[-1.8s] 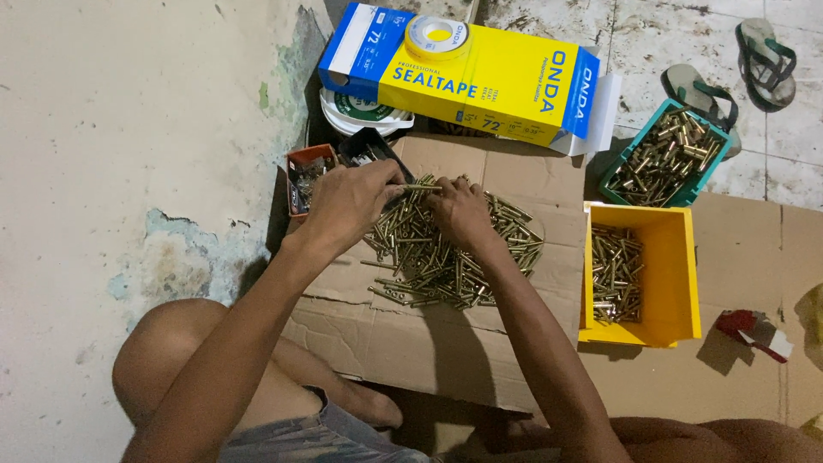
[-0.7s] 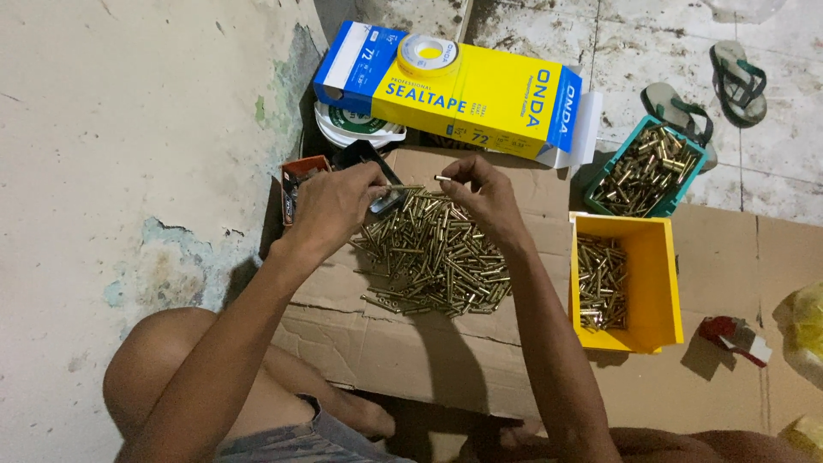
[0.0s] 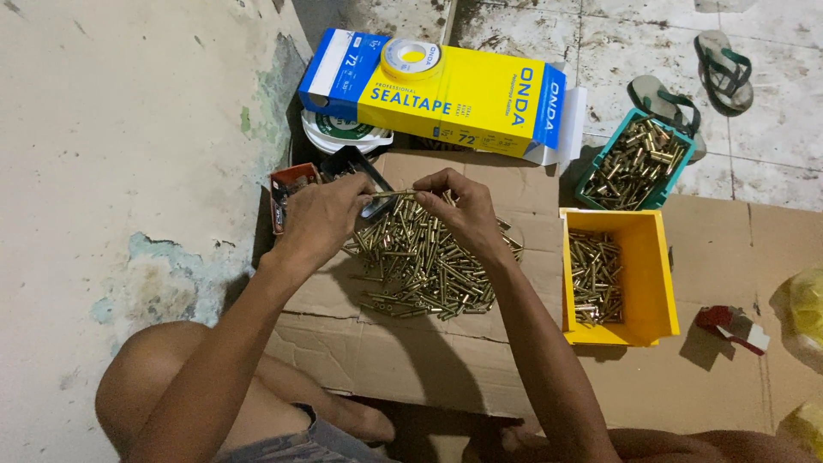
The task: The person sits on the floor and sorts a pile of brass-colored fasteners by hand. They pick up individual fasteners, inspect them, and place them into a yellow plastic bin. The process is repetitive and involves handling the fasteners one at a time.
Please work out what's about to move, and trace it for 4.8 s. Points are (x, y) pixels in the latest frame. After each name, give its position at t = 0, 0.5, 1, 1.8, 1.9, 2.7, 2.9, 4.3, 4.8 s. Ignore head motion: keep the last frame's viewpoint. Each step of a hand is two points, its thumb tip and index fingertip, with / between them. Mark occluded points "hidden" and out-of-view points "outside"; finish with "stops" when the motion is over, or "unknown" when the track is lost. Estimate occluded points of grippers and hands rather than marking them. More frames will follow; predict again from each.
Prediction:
short brass sleeve: (411, 193) (388, 204) (386, 196) (391, 195) (392, 193) hidden hidden hidden hidden
left hand: (367, 195)/(370, 194) (373, 201)/(380, 189) (384, 196)/(389, 200) (388, 202)/(388, 201) (387, 201)/(385, 197) (382, 202)/(383, 199) (377, 203)/(383, 200) (383, 210)/(381, 204) (381, 210)/(383, 205)
right hand: (413, 196)/(416, 186) (394, 204)/(393, 196) (393, 200)/(392, 189) (395, 201)/(395, 192) (399, 204)/(398, 189) (420, 251)/(416, 243) (413, 240)/(412, 235) (396, 268)/(402, 274) (383, 293)/(382, 294)

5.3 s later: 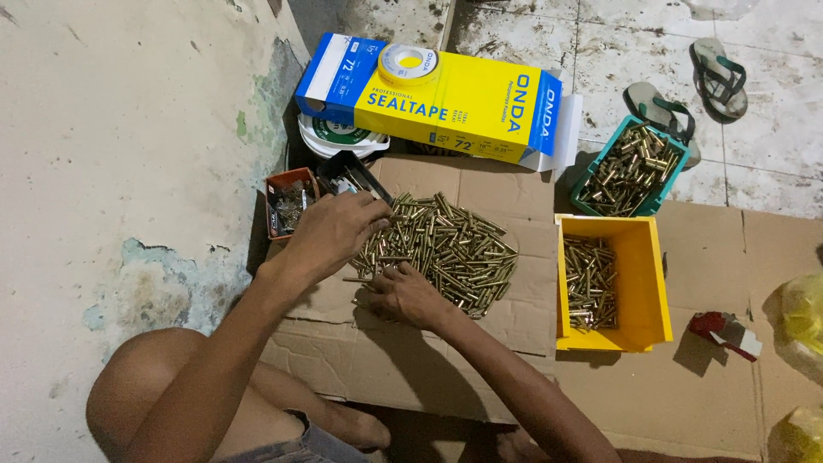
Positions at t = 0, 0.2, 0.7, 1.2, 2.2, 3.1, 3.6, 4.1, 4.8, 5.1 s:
right hand: (375, 308)/(381, 304) (377, 310)/(378, 305) (379, 297)/(380, 301) (385, 293)/(383, 288) (390, 273)/(389, 269) (398, 269)/(394, 267) (382, 271)/(381, 270) (382, 271)/(375, 271) (400, 250)/(399, 249) (382, 263)/(385, 261)

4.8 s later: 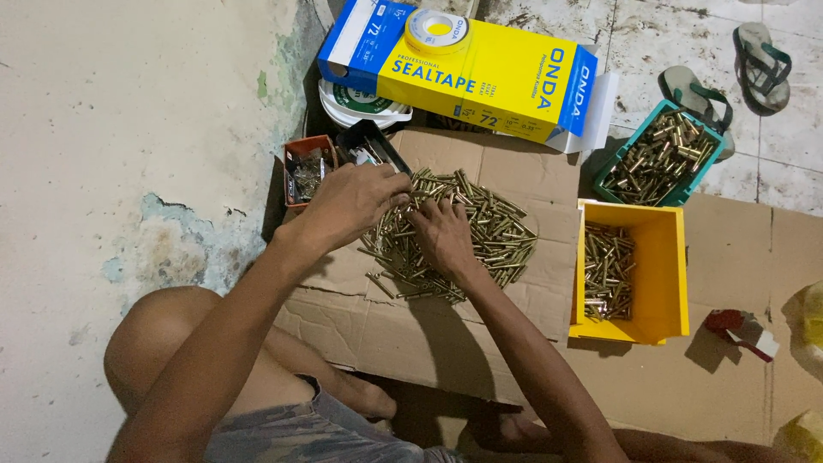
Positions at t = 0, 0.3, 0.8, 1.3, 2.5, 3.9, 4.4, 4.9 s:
small brass washer: hidden hidden hidden hidden (432, 175) (419, 177) (415, 176) hidden
left hand: (410, 194)/(408, 187) (406, 194)/(411, 184) (409, 192)/(407, 187) (406, 190)/(400, 191) (393, 175)/(405, 174) (395, 188)/(412, 175) stops
right hand: (418, 227)/(417, 226) (399, 238)/(401, 237) (391, 235)/(397, 232) (392, 229)/(394, 233) (433, 182)/(441, 177) (421, 197)/(427, 163) (390, 258)/(391, 250) (383, 261)/(380, 259)

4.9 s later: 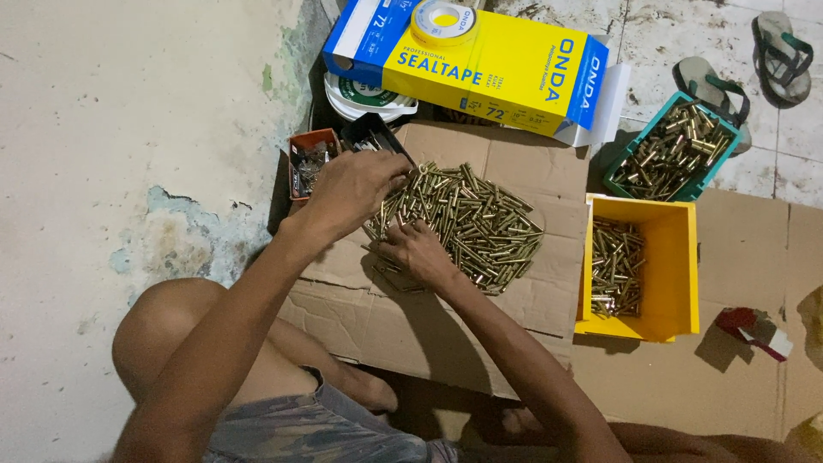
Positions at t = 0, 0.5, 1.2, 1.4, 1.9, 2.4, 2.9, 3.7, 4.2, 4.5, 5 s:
small brass nut: hidden hidden (433, 171) (454, 152) (433, 170) (429, 172) (430, 173) (437, 176) (437, 182) hidden hidden
right hand: (388, 252)/(385, 250) (393, 246)/(391, 242) (429, 180)/(435, 173) (455, 163)/(465, 143) (434, 176)/(436, 163) (434, 180)/(433, 165) (434, 180)/(434, 169) (439, 182)/(445, 169) (438, 189)/(446, 178) (436, 187)/(442, 187) (439, 192)/(445, 185)

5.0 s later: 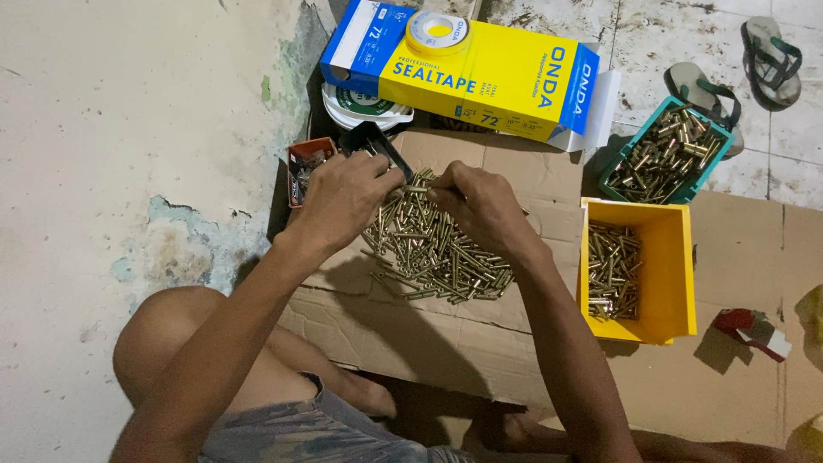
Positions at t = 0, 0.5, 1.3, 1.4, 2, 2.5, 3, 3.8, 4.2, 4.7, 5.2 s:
left hand: (389, 183)/(401, 179) (416, 183)/(407, 176) (415, 220)/(415, 204) (415, 216)/(414, 200) (396, 237)/(402, 222) (392, 229)/(403, 226) (399, 218)/(405, 215) (423, 173)/(428, 158) (423, 166)/(421, 163) (419, 162)/(415, 159) (412, 156)/(409, 152)
right hand: (432, 197)/(438, 190) (441, 187)/(445, 176) (651, 235)/(658, 228) (656, 247)/(664, 240) (473, 223)/(476, 218) (480, 219)/(481, 213) (479, 220)/(480, 213) (456, 230)/(455, 226) (427, 255)/(422, 247) (415, 267)/(419, 260) (396, 248)/(392, 244)

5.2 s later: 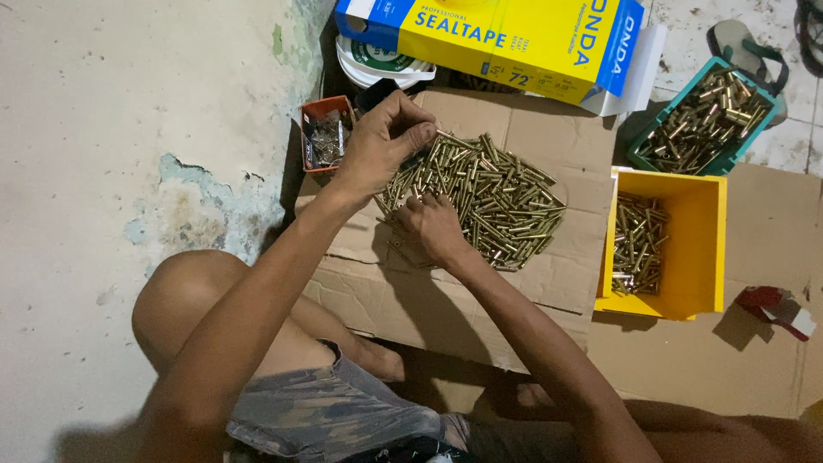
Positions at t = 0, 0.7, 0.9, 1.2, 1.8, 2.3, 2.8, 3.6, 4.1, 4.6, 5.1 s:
brass threaded anchor bolt: (454, 140) (460, 134) (459, 134) (464, 134) (418, 70) (423, 81) (434, 98) (473, 142) (475, 145) (475, 149) (469, 176)
short brass sleeve: hidden hidden hidden hidden hidden hidden hidden (513, 157) (510, 157) (508, 157) (478, 177)
left hand: (434, 123)/(430, 119) (440, 121)/(432, 111) (437, 118)/(427, 110) (441, 120)/(431, 114) (378, 59)/(369, 55) (382, 68)/(377, 61) (402, 88)/(390, 79) (443, 133)/(429, 125) (445, 136)/(432, 130) (449, 144)/(437, 135) (467, 172)/(465, 168)
right hand: (409, 222)/(405, 218) (416, 176)/(424, 180) (450, 152)/(446, 147) (457, 204)/(454, 202) (452, 259)/(450, 249) (500, 274)/(497, 260) (502, 266)/(509, 277) (513, 174)/(522, 161) (511, 171)/(519, 161) (518, 164)/(520, 157) (485, 182)/(485, 170)

